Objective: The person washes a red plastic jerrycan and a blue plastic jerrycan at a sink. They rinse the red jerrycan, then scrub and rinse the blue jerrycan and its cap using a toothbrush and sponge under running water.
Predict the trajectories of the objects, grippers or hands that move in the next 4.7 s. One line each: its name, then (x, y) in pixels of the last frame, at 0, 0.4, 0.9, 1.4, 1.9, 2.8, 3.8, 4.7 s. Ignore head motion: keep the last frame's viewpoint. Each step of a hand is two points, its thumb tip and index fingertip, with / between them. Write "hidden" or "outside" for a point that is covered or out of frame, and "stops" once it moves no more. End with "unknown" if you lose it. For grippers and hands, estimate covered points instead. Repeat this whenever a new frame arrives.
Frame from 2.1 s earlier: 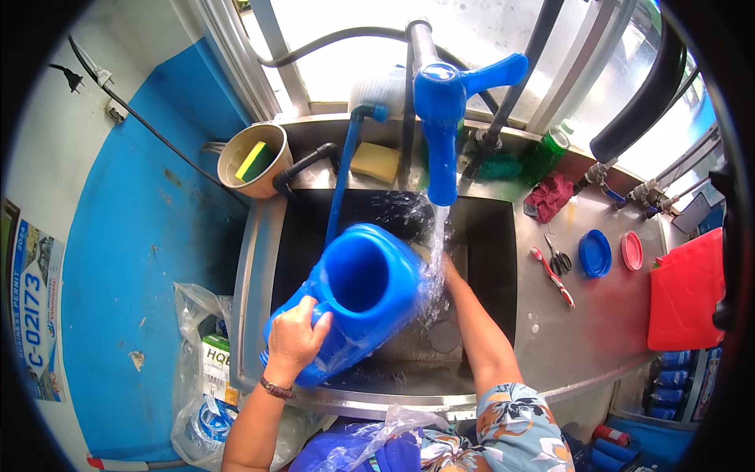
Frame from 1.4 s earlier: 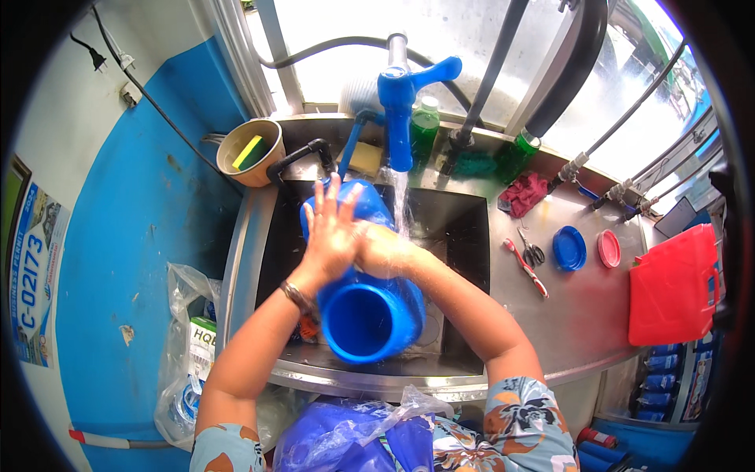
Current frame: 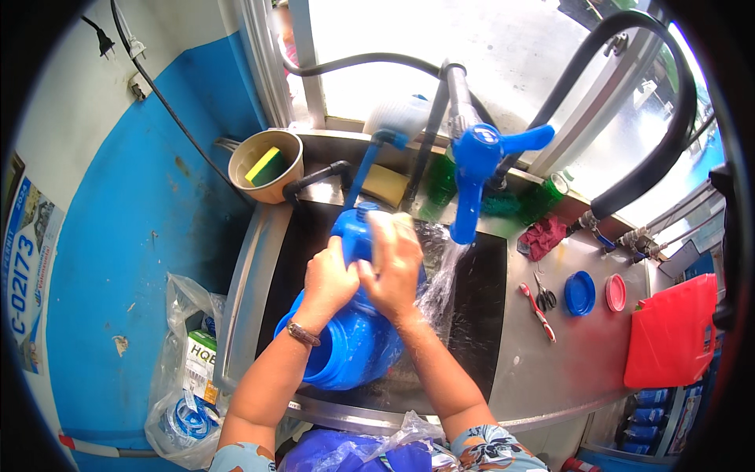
blue plastic jerrycan: (350, 307) (351, 318) (350, 330) (359, 336) (367, 331) (349, 328) (338, 315) (315, 334)
yellow sponge: (399, 222) hidden hidden hidden (440, 279) (416, 345) (532, 327) (532, 327)
left hand: (355, 260)/(341, 249) (362, 307)/(351, 283) (360, 333)/(348, 308) (373, 332)/(362, 311) (403, 295)/(384, 281) (354, 289)/(339, 282) (341, 284)/(326, 276) (388, 286)/(392, 276)
right hand: (375, 259)/(381, 226) (416, 268)/(401, 256) (419, 274)/(408, 281) (407, 268)/(395, 278) (433, 293)/(440, 276) (430, 319)/(418, 328) (432, 357)/(430, 351) (421, 311)/(424, 301)

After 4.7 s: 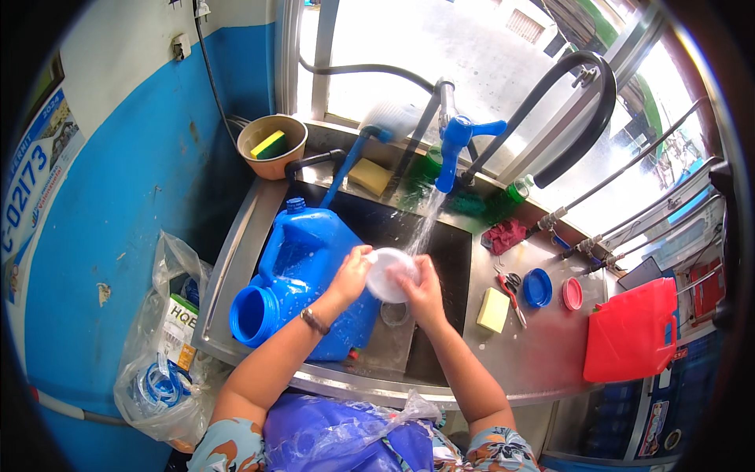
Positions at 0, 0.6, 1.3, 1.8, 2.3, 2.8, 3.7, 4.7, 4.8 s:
blue plastic jerrycan: (313, 283) (313, 283) (313, 283) (313, 283) (324, 279) (350, 274) (380, 268) (326, 277) (325, 277)
small blue screw cap: (295, 205) (295, 205) (295, 205) (295, 205) (295, 205) (295, 205) (295, 205) (400, 265) (401, 266)
translucent plastic bowl: (390, 275) (402, 265) (387, 267) (402, 291) (400, 289) (408, 250) (544, 290) hidden hidden
left hand: (369, 257)/(373, 250) (394, 262)/(403, 255) (402, 308)/(396, 291) (293, 238)/(278, 226) (319, 245)/(312, 237) (367, 248)/(357, 235) (385, 277)/(368, 267) (364, 275)/(349, 266) (366, 279)/(351, 269)
right hand: (397, 278)/(400, 271) (398, 241)/(388, 237) (415, 265)/(403, 265) (422, 293)/(410, 292) (425, 289)/(413, 286) (443, 262)/(440, 255) (535, 297)/(540, 295) (400, 263)/(396, 244) (401, 263)/(395, 245)

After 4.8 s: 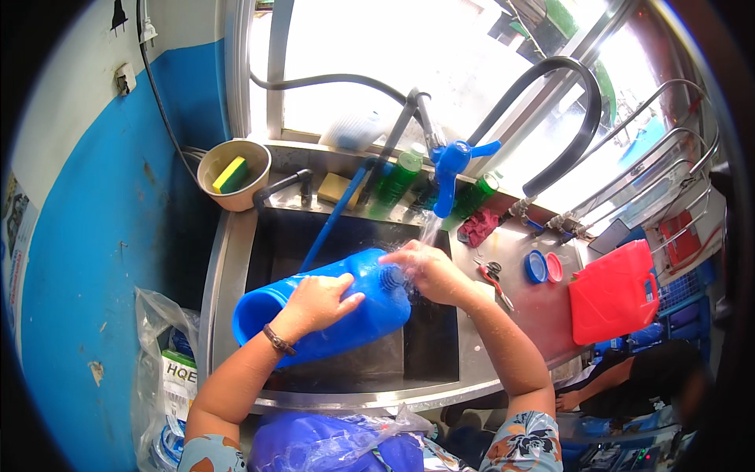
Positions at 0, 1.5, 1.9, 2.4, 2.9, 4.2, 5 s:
blue plastic jerrycan: (328, 309) (322, 303) (323, 306) (326, 306) (333, 306) (369, 301) (383, 294)
small blue screw cap: (393, 277) (438, 252) (403, 263) (397, 279) (408, 284) (449, 310) (289, 322)
left hand: (361, 297)/(343, 289) (364, 297)/(347, 289) (365, 307)/(347, 297) (367, 297)/(349, 289) (381, 304)/(362, 295) (420, 293)/(395, 283) (383, 274)/(365, 265)
right hand: (394, 276)/(384, 258) (427, 259)/(421, 238) (413, 250)/(390, 246) (409, 292)/(393, 265) (404, 291)/(413, 273) (435, 311)/(446, 295) (383, 281)/(375, 291)

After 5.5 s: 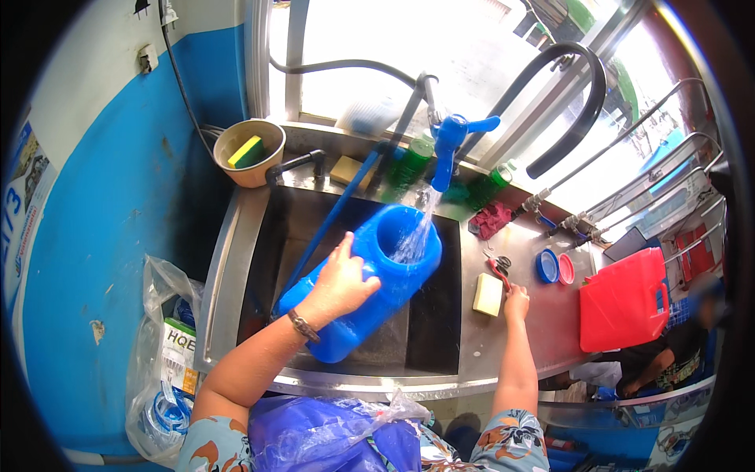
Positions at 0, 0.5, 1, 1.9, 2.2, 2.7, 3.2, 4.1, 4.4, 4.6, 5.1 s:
blue plastic jerrycan: (360, 281) (378, 284) (369, 279) (346, 290) (367, 311) (369, 309) (358, 295) (374, 294) (388, 297) (403, 290) (419, 296)
red and white toothbrush: (501, 276) (423, 277) (410, 280) (438, 280) (413, 293) (427, 272) (446, 253) (498, 274) stops
left hand: (372, 279)/(356, 266) (397, 279)/(377, 266) (390, 273)/(367, 261) (341, 300)/(326, 289) (382, 335)/(376, 313) (379, 330)/(374, 307) (366, 312)/(347, 298) (321, 253)/(336, 256) (307, 246)/(335, 247) (319, 238)/(344, 235) (336, 237)/(352, 235)
right hand: (512, 290)/(513, 282) (433, 320)/(420, 294) (426, 313)/(417, 287) (455, 308)/(448, 289) (459, 294)/(433, 290) (463, 266)/(443, 271) (487, 274)/(468, 263) (380, 324)/(384, 306) (413, 371)/(416, 345) (444, 380)/(447, 354) (464, 389)/(469, 367)

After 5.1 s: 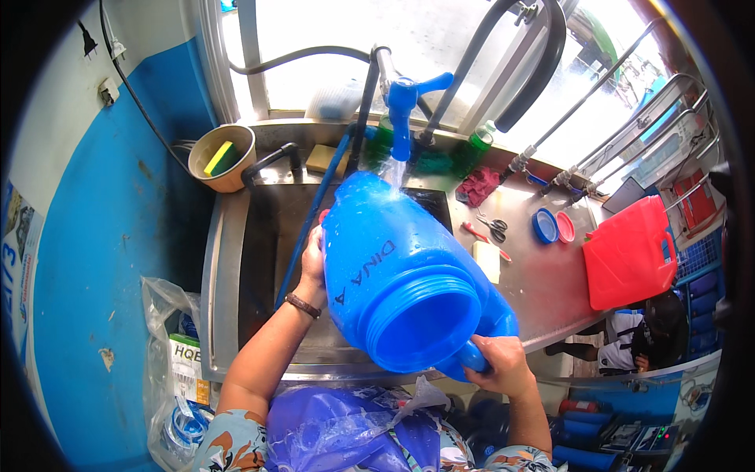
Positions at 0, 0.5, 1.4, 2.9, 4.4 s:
blue plastic jerrycan: (409, 274) (454, 277) (419, 319) (425, 324) (420, 337)
green scouring pad: (433, 164) (433, 164) (433, 164) (442, 154) (363, 235)
left hand: (320, 227)/(336, 222) (365, 214)/(362, 203) (399, 219)/(380, 226) (395, 235)/(402, 248) (369, 252)/(375, 230)
right hand: (468, 364)/(468, 341) (518, 330)/(522, 332) (507, 339)/(504, 337) (433, 176)/(430, 162) (395, 261)/(369, 236)

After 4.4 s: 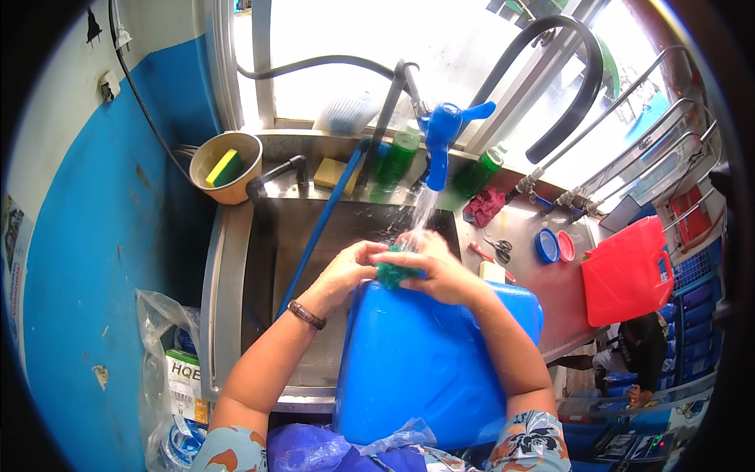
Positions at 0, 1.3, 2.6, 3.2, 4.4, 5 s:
green scouring pad: (398, 269) (396, 268) (388, 238) (408, 261) (436, 253) (431, 249)
left hand: (381, 274)/(385, 251) (382, 275)/(374, 253) (369, 267)/(372, 237) (379, 267)/(389, 266) (389, 252)/(395, 260) (396, 248)/(397, 256)
right hand: (407, 285)/(383, 259) (412, 273)/(386, 250) (386, 268)/(376, 267) (419, 275)/(389, 262) (425, 266)/(412, 236) (414, 268)/(406, 233)

